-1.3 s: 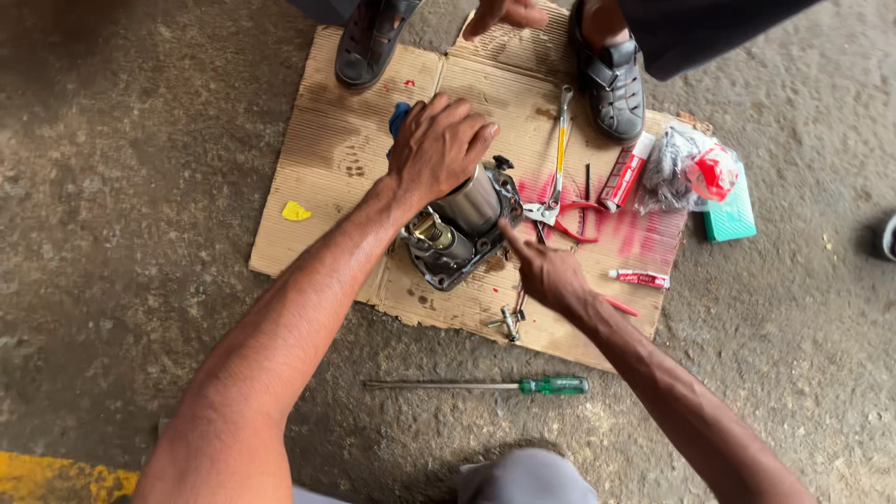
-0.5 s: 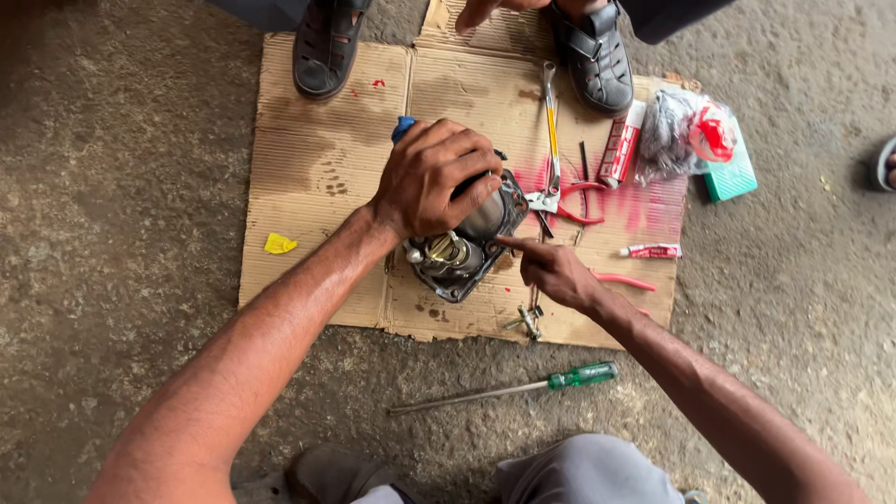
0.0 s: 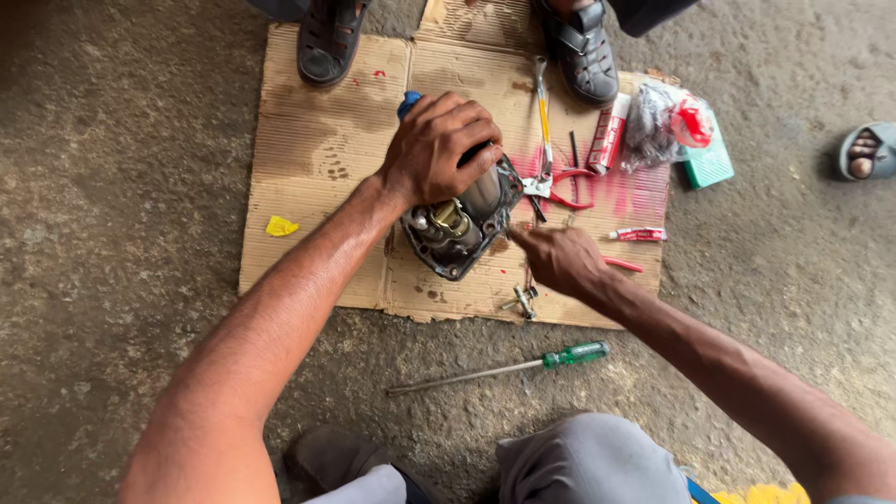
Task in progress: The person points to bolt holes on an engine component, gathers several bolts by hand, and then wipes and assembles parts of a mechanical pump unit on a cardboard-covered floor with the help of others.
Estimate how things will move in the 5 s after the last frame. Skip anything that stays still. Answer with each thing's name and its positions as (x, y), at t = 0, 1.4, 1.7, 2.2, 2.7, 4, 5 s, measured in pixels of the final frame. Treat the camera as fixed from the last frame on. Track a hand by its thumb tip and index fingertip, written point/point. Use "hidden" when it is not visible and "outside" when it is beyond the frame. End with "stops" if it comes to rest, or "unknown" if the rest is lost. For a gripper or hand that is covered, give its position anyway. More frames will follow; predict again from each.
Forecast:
right hand: (532, 239)/(505, 212) (503, 277)/(473, 256) (505, 277)/(472, 258) (499, 278)/(469, 258) (498, 285)/(467, 263) (463, 300)/(443, 268) (484, 303)/(460, 269)

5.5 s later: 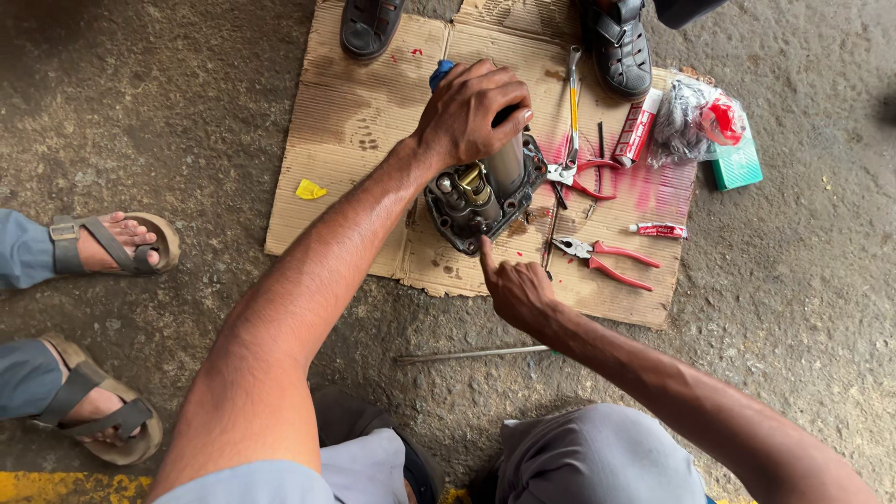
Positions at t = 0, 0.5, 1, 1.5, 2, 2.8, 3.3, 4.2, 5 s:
metal pump unit with steel cylinder: (484, 182) (494, 181) (498, 176) (499, 175) (498, 171) (500, 168) (498, 163) (493, 167) (493, 171)
blue rag: (440, 73) (432, 90) (429, 96) (430, 95) (427, 88) (425, 85) (420, 85) stops
left hand: (528, 115)/(512, 112) (539, 111)/(515, 98) (536, 118)/(515, 74) (534, 118)/(516, 79) (535, 119)/(517, 80) (530, 116)/(512, 85) (526, 115)/(511, 86) stops
right hand: (500, 278)/(485, 246) (532, 252)/(518, 234) (571, 163)/(535, 135) (580, 154)/(534, 143) (571, 151)/(533, 138) (568, 140)/(520, 123) (571, 142)/(527, 140) (586, 157)/(542, 154) (575, 191)/(541, 168)

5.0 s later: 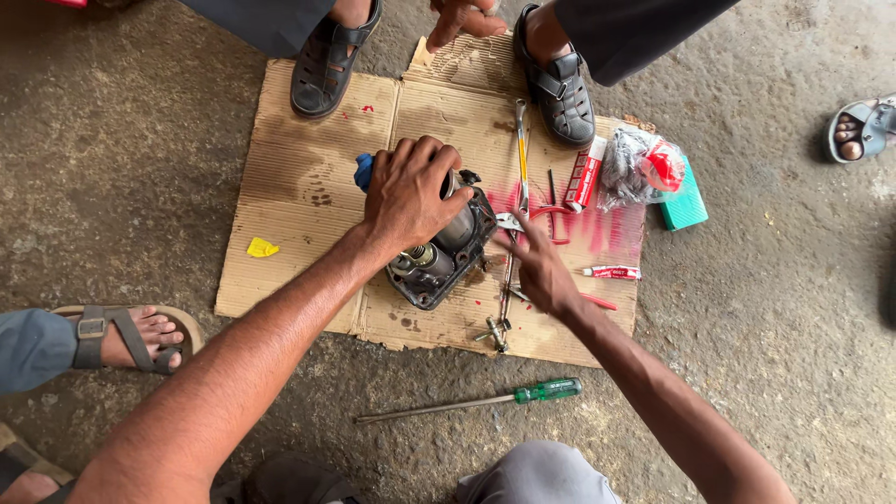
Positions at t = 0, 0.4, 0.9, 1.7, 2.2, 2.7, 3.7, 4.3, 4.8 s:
metal pump unit with steel cylinder: (441, 245) (440, 246) (442, 249) (438, 251) (438, 250) (439, 247) (435, 246) (443, 230) (441, 202)
blue rag: (363, 171) (363, 171) (370, 174) (368, 174) (368, 172) (371, 171) (360, 208) (381, 247) (385, 193)
left hand: (469, 197)/(452, 170) (470, 197)/(453, 170) (473, 196)/(455, 171) (474, 197)/(456, 174) (475, 194)/(458, 172) (475, 194)/(459, 171) (359, 147)/(363, 165) (337, 231)/(367, 222) (334, 162)/(374, 170)
right hand: (527, 253)/(493, 233) (525, 256)/(489, 233) (509, 213)/(478, 206) (514, 231)/(480, 214) (499, 222)/(479, 217) (502, 281)/(482, 242) (422, 139)/(429, 84) (375, 149)/(354, 135) (409, 93)/(392, 82)

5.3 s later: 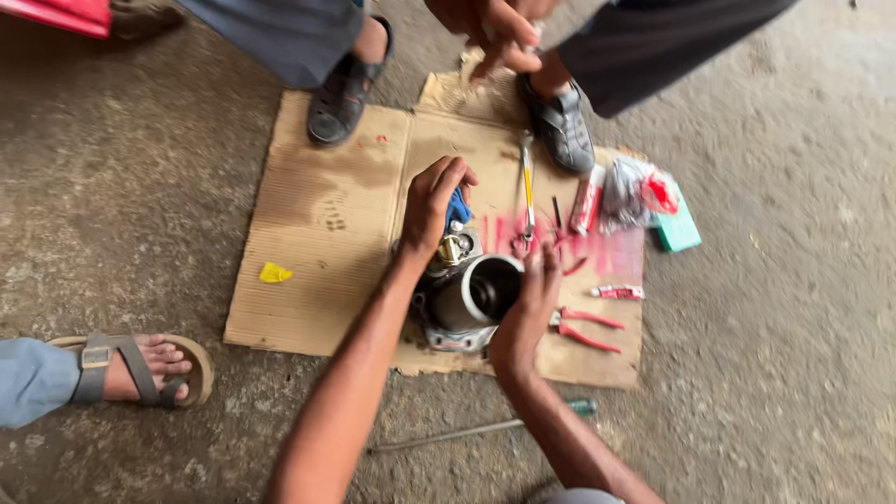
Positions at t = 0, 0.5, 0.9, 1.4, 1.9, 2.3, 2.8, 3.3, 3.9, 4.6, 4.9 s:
metal pump unit with steel cylinder: (468, 291) (460, 296) (411, 293) (383, 306) (382, 303) (407, 299) (400, 285) (393, 284) (397, 278) stops
blue rag: (456, 209) (432, 305) (303, 276) (274, 298) (253, 327) (301, 294) (289, 248) (277, 253) (285, 247) (275, 250) (276, 250)
left hand: (457, 162)/(469, 185) (441, 294)/(431, 275) (302, 272)/(317, 263) (285, 272)/(293, 278) (300, 271)/(302, 266) (373, 250)/(371, 243) (370, 224)/(365, 230) (356, 227)/(355, 232) (366, 231)/(362, 235) (357, 232)/(354, 234) (357, 232)/(354, 236)
right hand: (538, 250)/(545, 229) (516, 257)/(518, 216) (309, 298)/(304, 230) (435, 245)/(412, 228) (472, 258)/(436, 217) (486, 251)/(454, 225) (490, 278)/(446, 246) (527, 267)/(484, 267) (458, 221)/(426, 228) (463, 222)/(429, 234) (475, 226)/(441, 241)

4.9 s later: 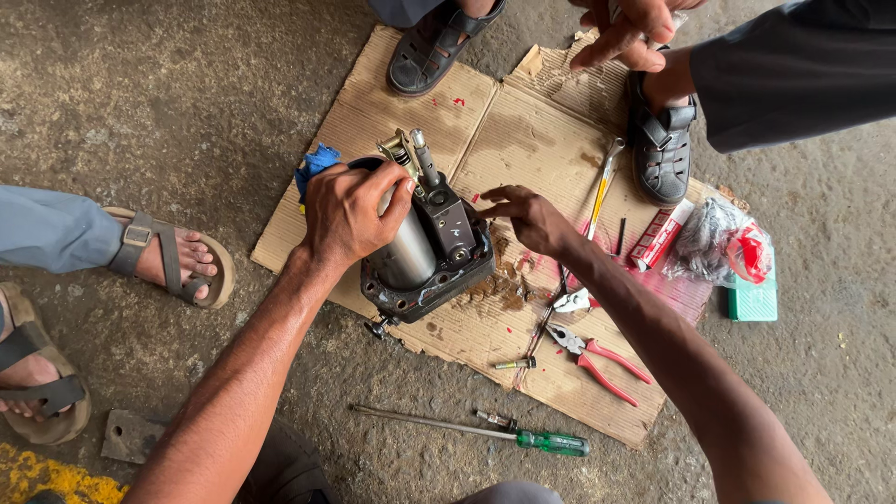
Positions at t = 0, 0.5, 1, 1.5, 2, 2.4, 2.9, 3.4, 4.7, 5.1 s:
right hand: (518, 219)/(479, 221) (538, 232)/(487, 224) (530, 229)/(485, 221) (534, 229)/(484, 219) (538, 247)/(489, 235) (528, 225)/(486, 228) (524, 229)/(473, 228) (536, 238)/(487, 234) (529, 261)/(491, 252) (520, 263)/(495, 249)

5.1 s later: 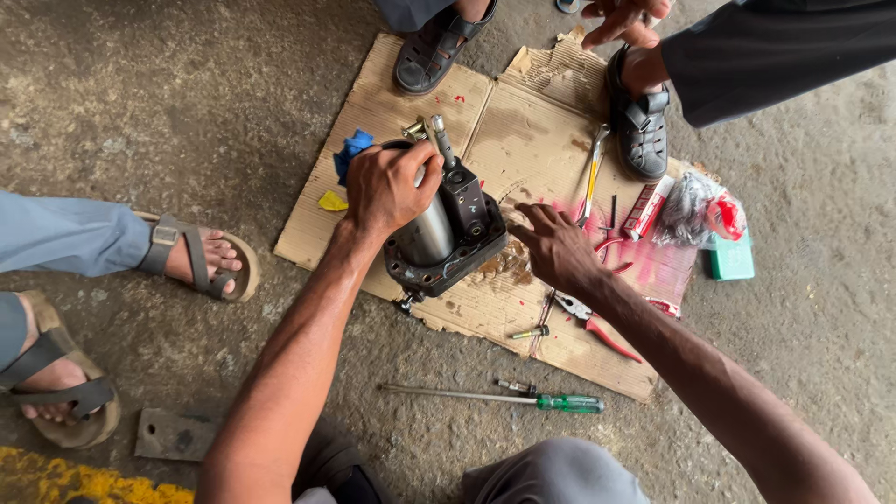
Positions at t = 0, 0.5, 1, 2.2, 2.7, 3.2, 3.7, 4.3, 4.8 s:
right hand: (533, 238)/(508, 227) (502, 262)/(481, 237) (495, 273)/(475, 245) (500, 276)/(488, 237) (482, 294)/(455, 257) (501, 281)/(477, 244) (496, 263)/(477, 237) (481, 277)/(461, 251) (485, 275)/(463, 252)

